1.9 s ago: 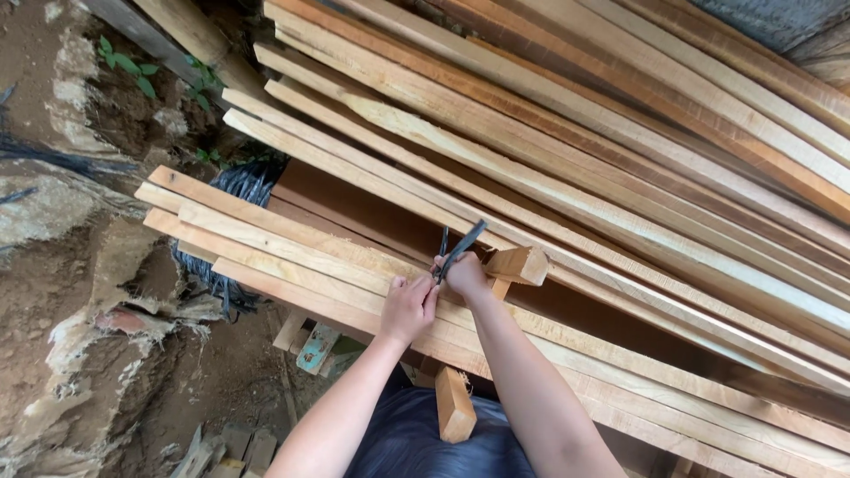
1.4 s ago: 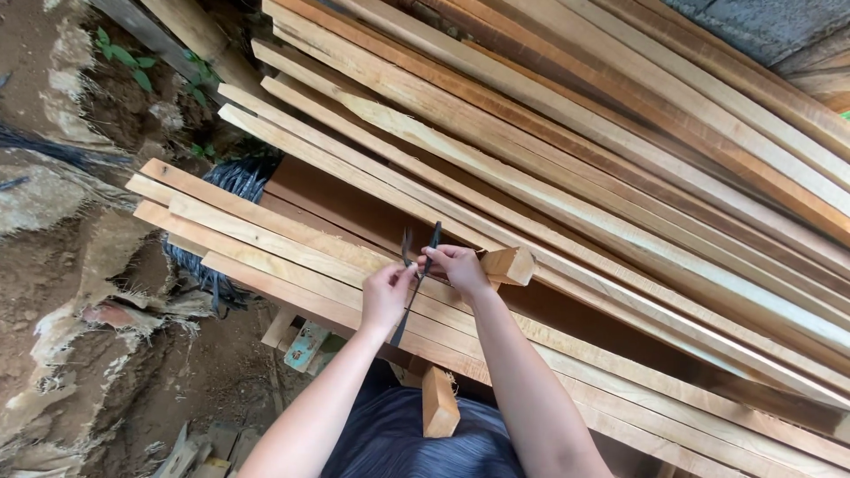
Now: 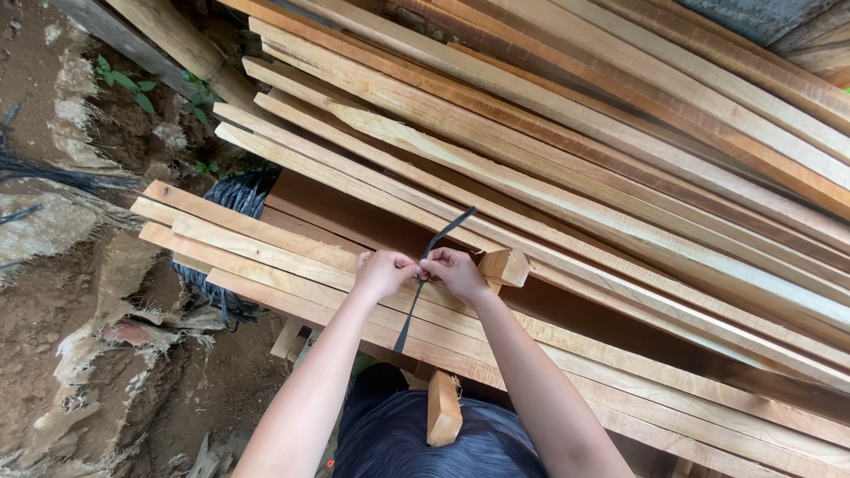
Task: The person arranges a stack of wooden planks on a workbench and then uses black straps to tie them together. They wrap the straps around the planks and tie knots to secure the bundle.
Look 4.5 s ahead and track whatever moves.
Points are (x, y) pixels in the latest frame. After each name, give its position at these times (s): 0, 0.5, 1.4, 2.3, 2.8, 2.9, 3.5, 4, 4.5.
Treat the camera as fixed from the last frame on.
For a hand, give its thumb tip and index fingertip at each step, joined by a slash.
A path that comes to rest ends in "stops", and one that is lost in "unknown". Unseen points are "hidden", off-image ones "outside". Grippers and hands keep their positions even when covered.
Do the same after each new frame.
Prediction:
black strap: (422, 275) (417, 265) (419, 277) (418, 285) (419, 278) (419, 275) (419, 271) (415, 288) (411, 288)
bundle of wooden planks: (471, 340) (471, 340) (471, 340) (471, 340) (471, 340) (471, 340) (471, 340) (471, 340) (454, 343)
left hand: (419, 268)/(416, 274) (416, 267)/(413, 277) (414, 273)/(414, 272) (418, 267)/(413, 269) (419, 273)/(410, 277) (419, 277)/(411, 277) (422, 282)/(412, 284) (370, 303)/(314, 291) (362, 310)/(378, 313)
right hand: (424, 259)/(423, 268) (426, 272)/(422, 262) (426, 284)/(420, 264) (413, 283)/(420, 271) (420, 253)/(417, 256) (417, 250)/(412, 258) (419, 244)/(413, 250) (413, 277)/(433, 261) (388, 298)/(421, 293)

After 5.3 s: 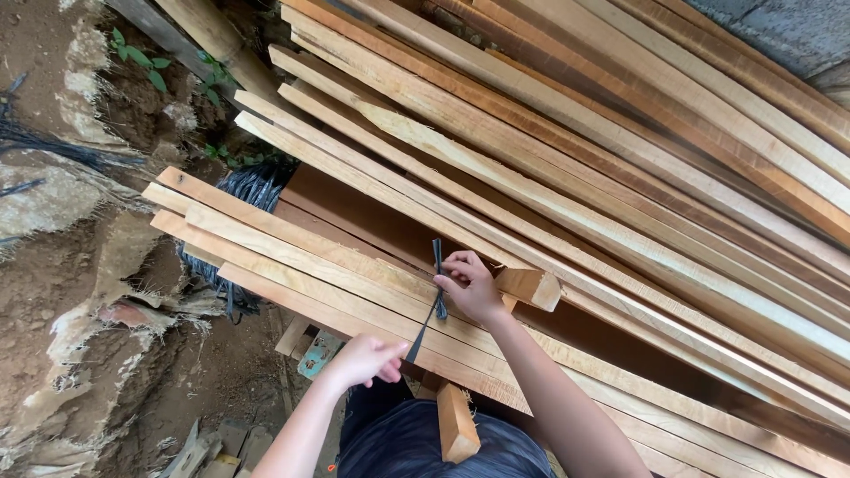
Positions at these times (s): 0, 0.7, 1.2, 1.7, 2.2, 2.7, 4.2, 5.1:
black strap: (437, 292) (444, 274) (449, 270) (437, 290) (425, 303) stops
bundle of wooden planks: (473, 353) (473, 353) (473, 353) (480, 346) (479, 351) (477, 338) (510, 331) (510, 331)
left hand: (406, 343)/(398, 351) (447, 289)/(440, 287) (445, 288)/(438, 291) (375, 315)/(321, 315) (404, 320)/(414, 320) (410, 312)/(397, 315) (265, 315)/(265, 312) (242, 285)/(247, 273)
right hand: (436, 280)/(439, 264) (443, 264)/(435, 271) (449, 261)/(443, 268) (426, 290)/(445, 277) (414, 303)/(443, 309) (414, 301)/(451, 266) (249, 346)/(263, 322) (279, 272)/(284, 268)

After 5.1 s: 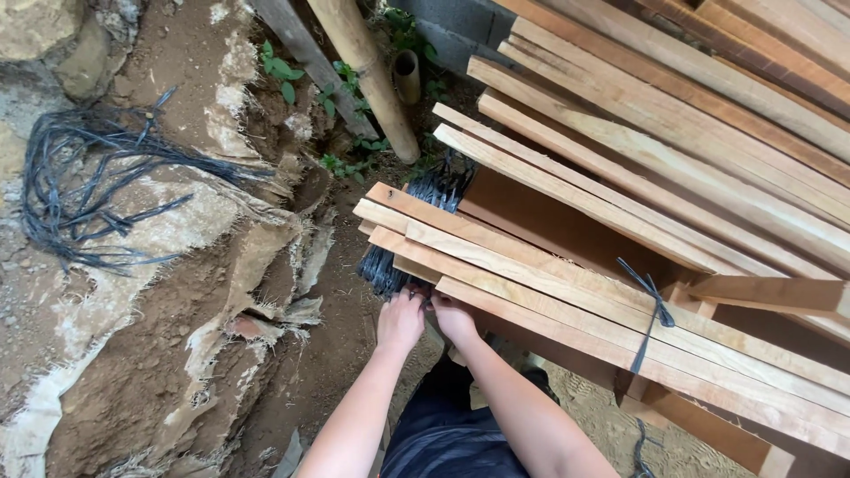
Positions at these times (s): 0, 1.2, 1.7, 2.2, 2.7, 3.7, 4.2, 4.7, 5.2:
black strap: hidden (746, 366) (832, 459) (811, 464) outside outside outside outside outside
bundle of wooden planks: (651, 343) (651, 343) (651, 343) (651, 343) (651, 343) (685, 397) (683, 407) (711, 421) (728, 423)
left hand: (419, 309)/(419, 297) (490, 346)/(489, 346) (660, 397)/(658, 368) (709, 397)/(680, 372) outside outside outside/(825, 427) outside outside
right hand: (432, 293)/(433, 288) (740, 378)/(733, 374) (832, 464)/(831, 447) (817, 470)/(813, 444) outside outside outside outside outside

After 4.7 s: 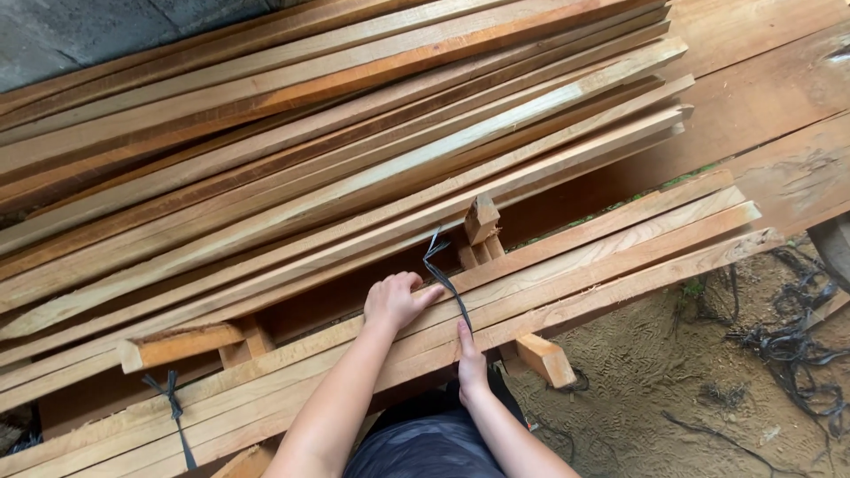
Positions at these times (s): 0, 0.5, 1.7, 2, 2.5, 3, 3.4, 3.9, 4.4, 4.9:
black strap: (462, 309) (459, 308) (487, 393) (491, 400) (523, 384) (464, 326) (422, 286) (421, 263) (421, 268) (436, 308)
left hand: (443, 290)/(418, 288) (433, 374)/(423, 298) (435, 379)/(425, 303) (434, 378)/(424, 303) (453, 367)/(421, 300) (417, 283)/(403, 295) (433, 287)/(425, 295) (432, 271)/(433, 277) (432, 272)/(432, 275) (426, 270)/(423, 277)
right hand: (464, 328)/(461, 329) (461, 324)/(454, 322) (503, 406)/(497, 393) (502, 407)/(499, 396) (463, 362)/(456, 353) (452, 351)/(457, 335) (460, 348)/(458, 337) (460, 368)/(464, 369) (446, 360)/(448, 363) (450, 292)/(430, 290)

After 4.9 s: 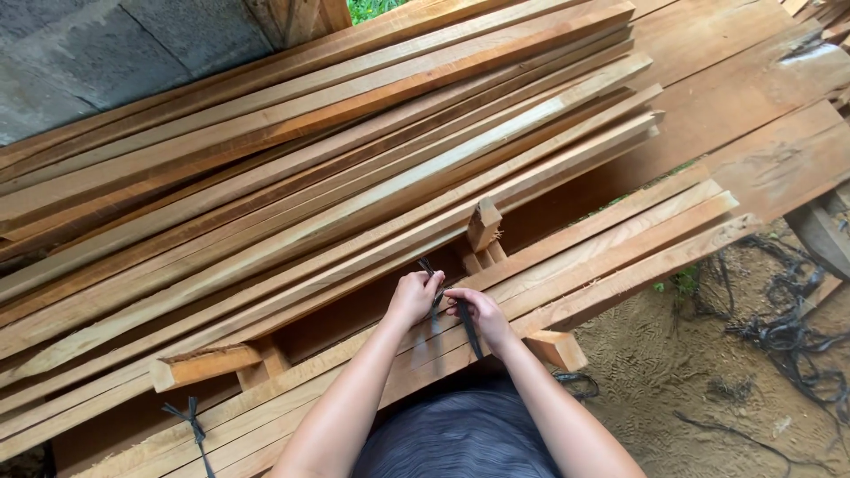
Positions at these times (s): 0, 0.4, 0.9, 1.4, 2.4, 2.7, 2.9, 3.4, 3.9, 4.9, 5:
black strap: (454, 308) (443, 275) (443, 256) (426, 275) (428, 266) (438, 270) (439, 271) (440, 281) (445, 283) stops
left hand: (440, 272)/(437, 281) (429, 268)/(430, 279) (426, 275)/(427, 281) (435, 282)/(438, 294) (452, 276)/(453, 277) (431, 252)/(423, 240) (425, 264)/(423, 268) (439, 271)/(444, 282) (440, 274)/(446, 283) (441, 284)/(442, 292) (442, 282)/(445, 289)
right hand: (467, 291)/(447, 291) (455, 283)/(443, 279) (450, 265)/(440, 258) (417, 249)/(410, 249) (444, 288)/(449, 291) (445, 280)/(450, 290) (446, 281)/(451, 289) (449, 280)/(450, 290) (449, 275)/(446, 278) (450, 296)/(454, 292) (454, 300)/(454, 296)

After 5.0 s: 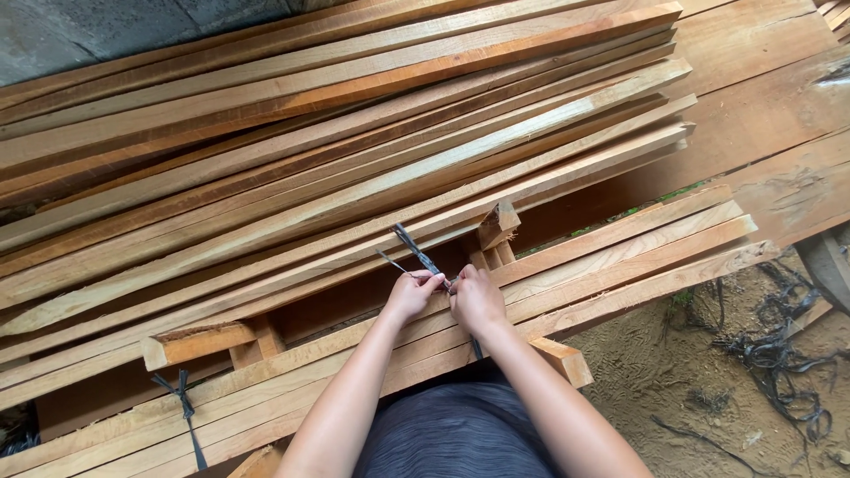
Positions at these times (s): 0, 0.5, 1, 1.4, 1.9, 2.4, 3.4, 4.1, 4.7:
left hand: (443, 277)/(444, 284) (441, 273)/(446, 283) (439, 263)/(445, 274) (434, 263)/(440, 273) (439, 255)/(444, 274) (442, 256)/(447, 270) (453, 265)/(453, 278) (445, 256)/(446, 274) (442, 254)/(444, 271)
right hand: (453, 297)/(454, 294) (444, 302)/(444, 301) (445, 284)/(439, 288) (445, 296)/(445, 292) (449, 297)/(449, 293) (446, 298)/(448, 294) (451, 300)/(451, 295) (452, 301)/(454, 298) (464, 305)/(467, 309)

